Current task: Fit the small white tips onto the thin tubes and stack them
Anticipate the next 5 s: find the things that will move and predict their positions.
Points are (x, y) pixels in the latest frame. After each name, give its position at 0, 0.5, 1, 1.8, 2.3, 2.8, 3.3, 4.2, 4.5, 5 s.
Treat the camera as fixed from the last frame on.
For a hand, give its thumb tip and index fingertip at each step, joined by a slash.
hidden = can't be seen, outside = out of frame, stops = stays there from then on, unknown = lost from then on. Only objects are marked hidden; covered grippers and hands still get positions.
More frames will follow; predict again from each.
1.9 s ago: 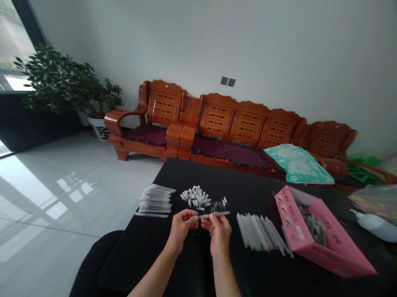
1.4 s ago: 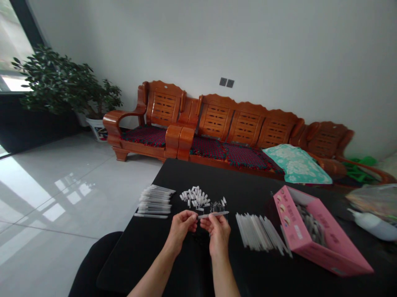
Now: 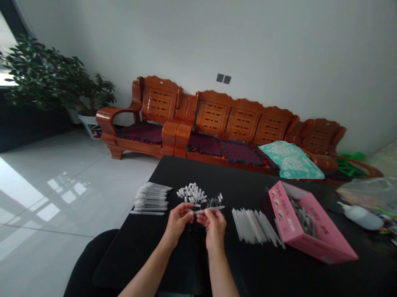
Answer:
translucent pen tube: (209, 210) (209, 210) (209, 210) (208, 211) (219, 214) (218, 220) (218, 220) (192, 213) stops
left hand: (195, 212)/(194, 206) (196, 213)/(194, 206) (194, 211)/(194, 207) (195, 214)/(194, 208) (186, 209)/(186, 204) (189, 208)/(193, 205) (198, 208)/(199, 208) (186, 201)/(186, 195) (187, 201)/(186, 196) (189, 201)/(189, 200)
right hand: (206, 208)/(208, 209) (207, 208)/(208, 210) (207, 208)/(208, 210) (206, 209)/(207, 210) (217, 212)/(217, 216) (217, 219)/(216, 222) (216, 219)/(216, 222) (195, 218)/(191, 229) stops

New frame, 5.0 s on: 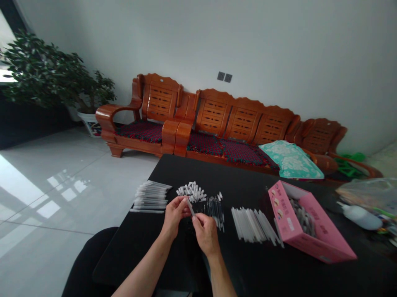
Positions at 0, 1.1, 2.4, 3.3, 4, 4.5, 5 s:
translucent pen tube: (193, 212) (195, 213) (147, 187) hidden hidden hidden hidden
translucent pen tube: hidden hidden hidden (235, 218) (227, 214) (216, 214) (216, 215)
left hand: (188, 199)/(189, 198) (188, 198)/(190, 195) (140, 186)/(134, 185) (144, 188)/(140, 183) (179, 194)/(180, 191) (189, 202)/(192, 198) (198, 209)/(202, 205)
right hand: (194, 216)/(190, 224) (197, 210)/(191, 218) (196, 214)/(192, 219) (237, 224)/(238, 225) (226, 213)/(226, 218) (214, 215)/(215, 221) (214, 216)/(214, 221)

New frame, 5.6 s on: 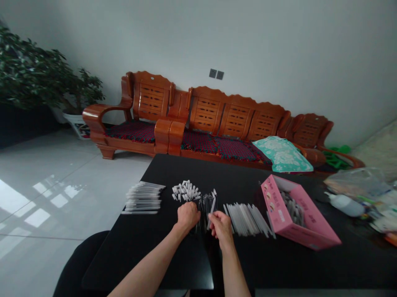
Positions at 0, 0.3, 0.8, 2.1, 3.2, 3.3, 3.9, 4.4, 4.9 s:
translucent pen tube: (212, 212) (214, 205) (209, 191) (192, 206) (206, 202) (205, 200) stops
thin ink refill: (197, 219) (192, 212) (190, 205) hidden hidden hidden hidden hidden hidden
left hand: (197, 210)/(196, 212) (193, 202)/(195, 206) (185, 208)/(185, 214) (173, 189)/(181, 186) (187, 202)/(188, 200) (186, 201)/(188, 199) (186, 204)/(186, 200) (187, 204)/(187, 204) (190, 204)/(189, 204)
right hand: (209, 213)/(210, 218) (212, 204)/(211, 208) (206, 189)/(206, 192) (185, 200)/(185, 205) (205, 200)/(205, 202) (203, 199)/(203, 201) (202, 198)/(201, 199) stops

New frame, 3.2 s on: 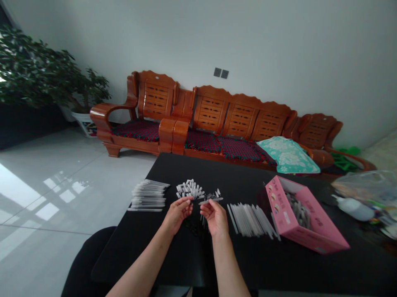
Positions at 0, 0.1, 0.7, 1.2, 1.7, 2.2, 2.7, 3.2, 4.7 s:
left hand: (191, 201)/(193, 199) (191, 200)/(192, 198) (190, 203)/(191, 199) (192, 203)/(191, 203) (194, 203)/(193, 203) (195, 203)/(193, 203) (197, 207)/(195, 203) (195, 203)/(194, 207) (194, 202)/(193, 210)

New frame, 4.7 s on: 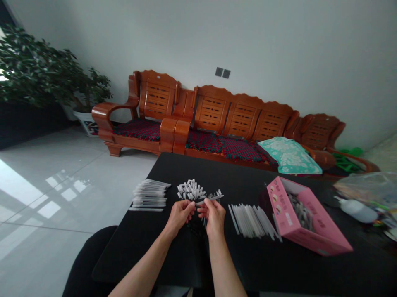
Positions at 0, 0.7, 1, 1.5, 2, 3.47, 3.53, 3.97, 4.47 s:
translucent pen tube: (210, 200) (210, 202) (214, 204) (208, 205) (191, 206) (190, 206) (190, 206) (180, 200) (147, 192)
small white tip: hidden hidden hidden (181, 195) (182, 191) (184, 195) (184, 195) (170, 187) hidden
left hand: (195, 202)/(194, 210) (197, 208)/(195, 214) (183, 195)/(182, 193) (181, 199)/(183, 195) (182, 191)/(181, 188) (184, 192)/(184, 192) (184, 193)/(184, 192) (174, 191)/(169, 183) (137, 190)/(130, 189)
right hand: (206, 197)/(205, 201) (206, 200)/(206, 204) (209, 201)/(209, 205) (204, 205)/(204, 207) (193, 208)/(189, 213) (192, 207)/(188, 216) (192, 207)/(187, 215) (191, 206)/(187, 213) (196, 208)/(192, 212)

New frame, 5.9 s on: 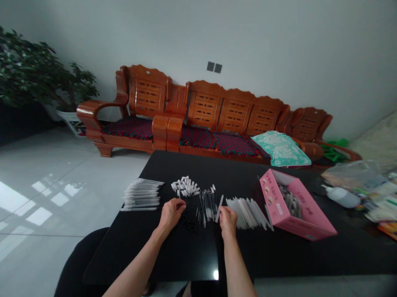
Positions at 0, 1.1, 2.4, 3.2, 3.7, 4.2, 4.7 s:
translucent pen tube: (219, 209) (221, 209) (213, 196) (200, 202) (208, 199) (205, 201) (202, 200)
thin ink refill: hidden (202, 213) (194, 205) hidden hidden hidden hidden
left hand: (184, 206)/(186, 205) (197, 202)/(196, 204) (188, 209)/(189, 213) (178, 190)/(180, 181) (189, 211)/(188, 209) (187, 198)/(189, 199) (185, 198)/(186, 200)
right hand: (220, 206)/(219, 210) (221, 206)/(223, 213) (212, 196)/(214, 196) (201, 201)/(201, 201) (208, 198)/(209, 198) (205, 201)/(205, 200) (203, 200)/(204, 199)

